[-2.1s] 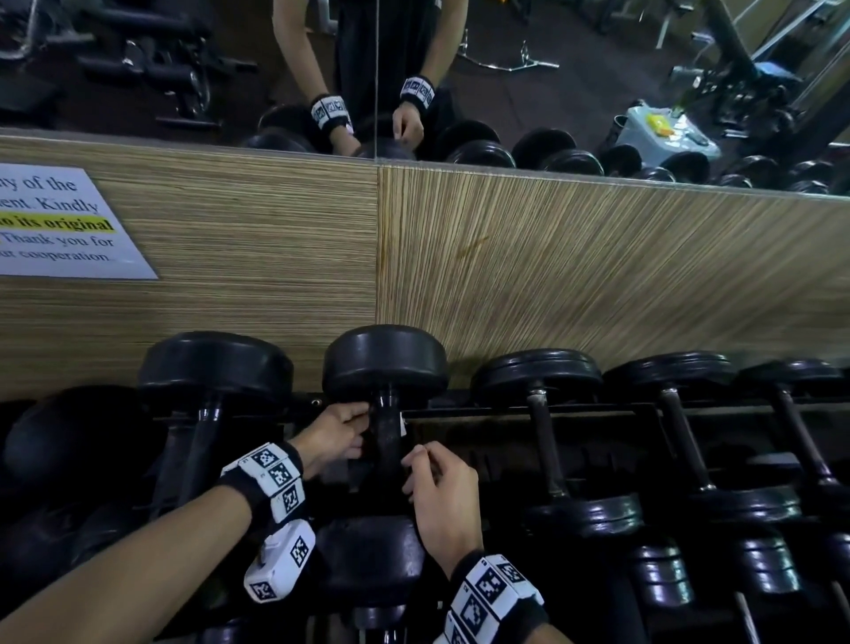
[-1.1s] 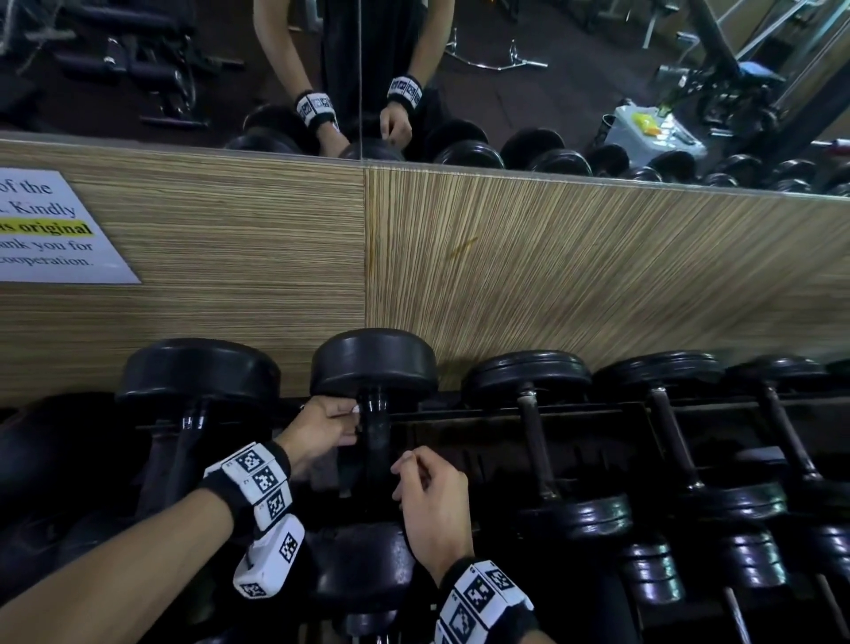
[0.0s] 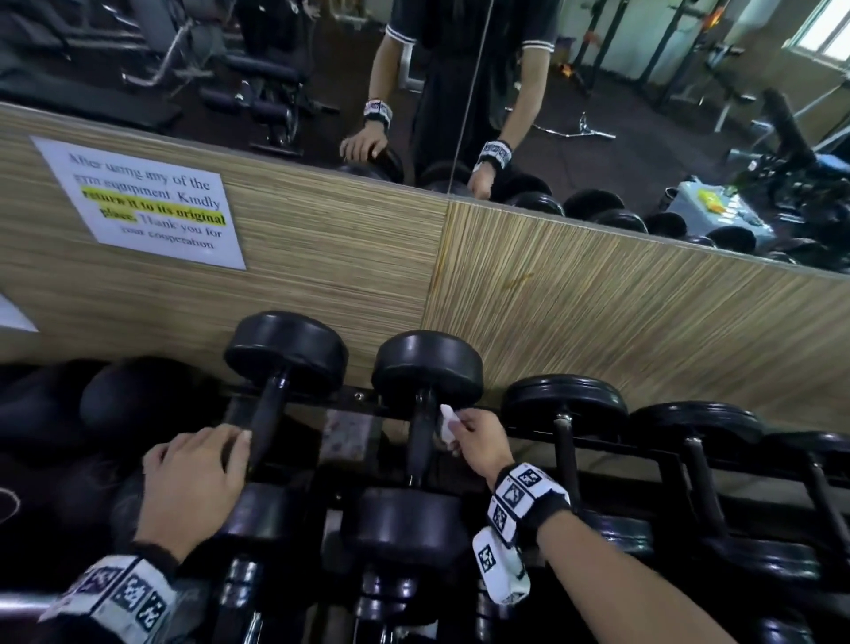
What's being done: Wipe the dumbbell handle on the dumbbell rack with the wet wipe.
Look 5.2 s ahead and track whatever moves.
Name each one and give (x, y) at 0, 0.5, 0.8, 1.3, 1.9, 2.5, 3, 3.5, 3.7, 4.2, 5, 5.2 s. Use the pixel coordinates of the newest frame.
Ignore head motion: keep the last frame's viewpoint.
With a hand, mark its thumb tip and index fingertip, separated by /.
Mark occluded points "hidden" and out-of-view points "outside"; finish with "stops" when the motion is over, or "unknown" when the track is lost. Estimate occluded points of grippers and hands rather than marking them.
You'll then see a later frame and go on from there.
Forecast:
white wet wipe: (448, 424) (441, 433) (442, 431) (441, 446) (437, 457) (434, 462) (439, 417) (428, 407) (409, 457) (408, 470) (402, 458) (397, 473)
left hand: (247, 442)/(239, 456) (251, 433)/(252, 446) (251, 430)/(250, 434) (248, 433)/(249, 433) (247, 434)/(251, 436) (245, 433)/(250, 438) (246, 434)/(248, 440) (246, 435)/(249, 440) (245, 436)/(249, 440) (243, 435)/(246, 441) (240, 434)/(248, 439) (290, 449)/(291, 432)
right hand: (451, 421)/(447, 431) (443, 434)/(437, 440) (442, 434)/(434, 441) (441, 445)/(431, 443) (439, 462)/(431, 473) (432, 477)/(427, 483) (435, 433)/(435, 436) (424, 410)/(426, 413) (407, 458)/(410, 463) (407, 462)/(410, 469) (395, 459)/(408, 468) (404, 472)/(400, 476)

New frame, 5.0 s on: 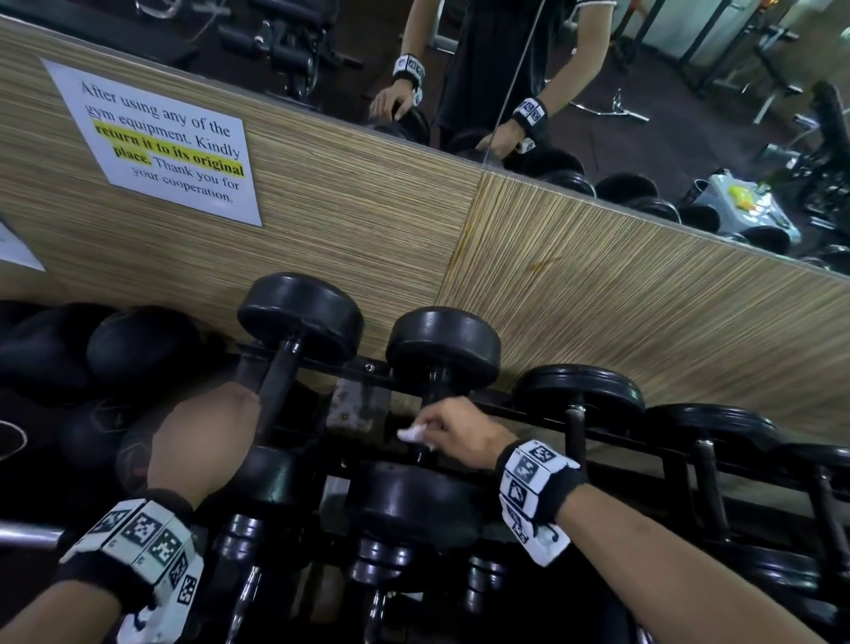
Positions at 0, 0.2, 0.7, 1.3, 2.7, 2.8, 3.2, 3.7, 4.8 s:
white wet wipe: (413, 434) (407, 449) (403, 398) (409, 420) (405, 440) (409, 415) (410, 409) (409, 421) (301, 421)
left hand: (252, 397)/(260, 403) (303, 417)/(303, 399) (406, 392)/(400, 397) (403, 421)/(416, 420) (397, 452)/(405, 455) (401, 429)/(413, 430) (411, 408)/(418, 417) (409, 433)/(418, 438) (233, 399)/(235, 398)
right hand: (406, 435)/(417, 445) (414, 449)/(409, 452) (552, 450)/(549, 443) (606, 456)/(595, 462) (610, 455)/(598, 467) (609, 457)/(599, 468) (609, 457)/(599, 467) (611, 460)/(599, 470) (307, 426)/(308, 439)

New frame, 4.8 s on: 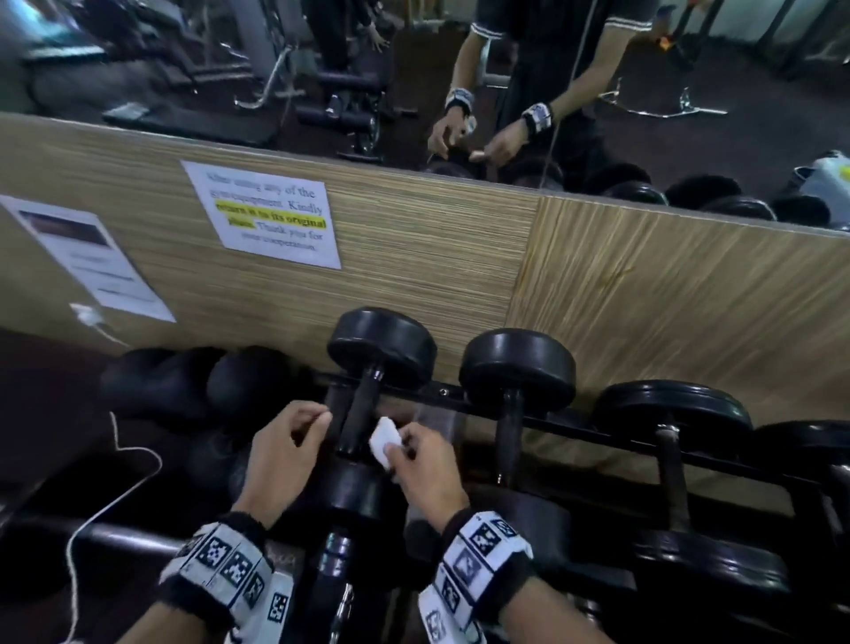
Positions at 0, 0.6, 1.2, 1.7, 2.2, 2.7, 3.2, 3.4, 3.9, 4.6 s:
white wet wipe: (385, 441) (357, 443) (331, 445) (345, 439) (319, 431) (332, 439) (332, 437) (334, 436) (340, 432) (393, 398)
left hand: (328, 421)/(328, 420) (307, 413)/(319, 423) (307, 412)/(318, 426) (331, 428)/(338, 418) (318, 432)/(309, 441) (328, 440)/(324, 455) (330, 437)/(321, 451) (330, 442)/(335, 453) (334, 428)/(334, 440) (313, 413)/(318, 421)
right hand: (390, 446)/(392, 458) (368, 450)/(367, 462) (345, 443)/(335, 446) (355, 442)/(349, 439) (472, 329)/(476, 326) (474, 336)/(496, 336) (476, 335)/(496, 337) (477, 336)/(497, 336) (424, 381)/(431, 354) (394, 400)/(387, 413)

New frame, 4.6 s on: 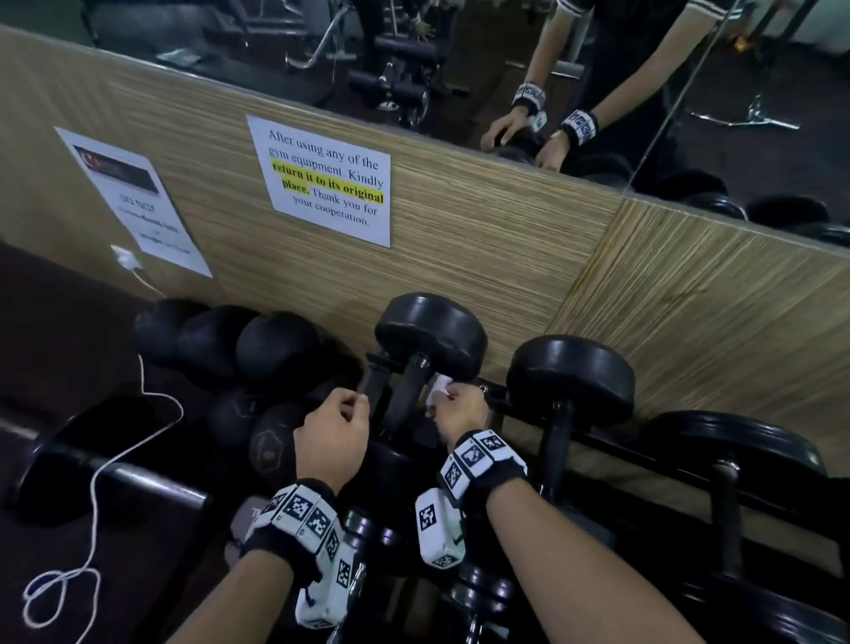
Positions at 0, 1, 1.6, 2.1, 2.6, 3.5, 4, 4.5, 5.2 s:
white wet wipe: (438, 390) (417, 357) (423, 367) (436, 373) (415, 376) (404, 362) (417, 368) (430, 374) (419, 392)
left hand: (361, 396)/(365, 405) (362, 396)/(370, 407) (363, 399)/(372, 411) (361, 399)/(372, 410) (381, 395)/(387, 379) (400, 360)/(413, 365) (395, 370)/(411, 376) (400, 372)/(417, 375) (407, 395)/(410, 397)
right hand: (439, 393)/(430, 405) (421, 363)/(405, 356) (430, 364)/(422, 363) (440, 369)/(433, 372) (418, 373)/(409, 374) (559, 337)/(566, 346) (560, 337)/(566, 344) (561, 338)/(565, 342) (446, 392)/(450, 354)

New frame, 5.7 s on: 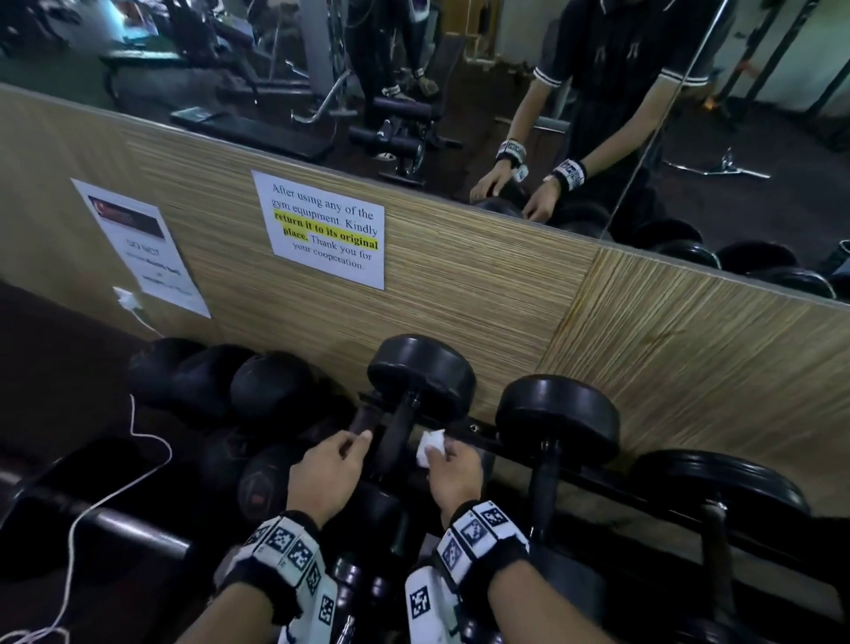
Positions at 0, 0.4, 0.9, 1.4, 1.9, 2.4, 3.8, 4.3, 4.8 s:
white wet wipe: (430, 447) (424, 417) (413, 452) (408, 449) (406, 459) (388, 459) (359, 461) (376, 438) (391, 406)
left hand: (365, 433)/(363, 453) (351, 434)/(358, 450) (353, 437)/(360, 452) (354, 437)/(361, 451) (354, 438)/(363, 450) (353, 440)/(360, 455) (324, 429)/(331, 434) (372, 440)/(373, 441) (390, 411)/(382, 421)
right hand: (429, 446)/(422, 457) (418, 423)/(407, 424) (413, 455)/(406, 470) (404, 461)/(388, 462) (405, 467)/(401, 483) (395, 468)/(387, 473) (367, 460)/(362, 466) (403, 435)/(406, 421) (537, 366)/(543, 376)

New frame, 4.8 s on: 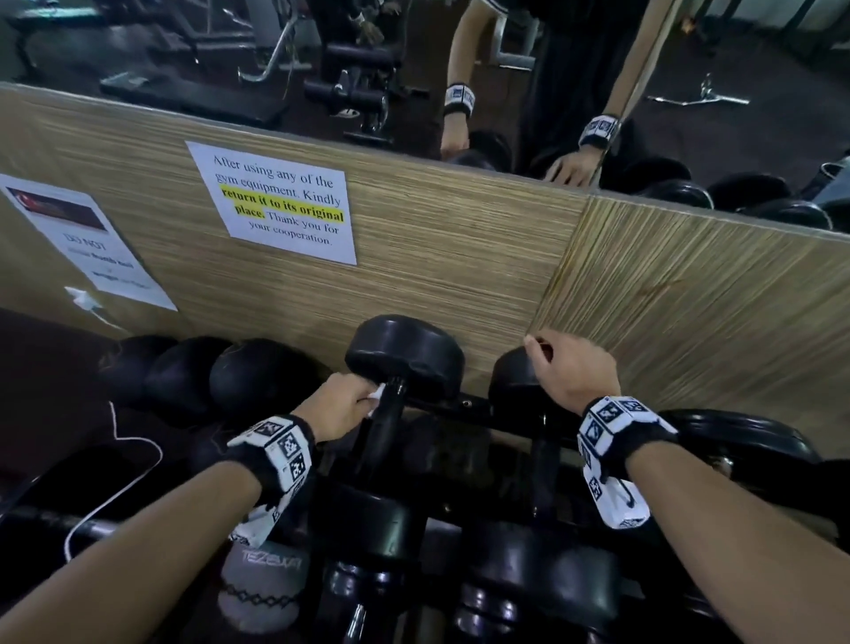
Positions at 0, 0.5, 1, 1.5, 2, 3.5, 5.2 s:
white wet wipe: (376, 396) (377, 398) (373, 405) (406, 408) (362, 437) (350, 460) hidden
left hand: (374, 401)/(367, 412) (374, 403)/(372, 416) (371, 415)/(379, 421) (376, 401)/(391, 407) (365, 433)/(381, 446) (349, 460)/(362, 471) unknown

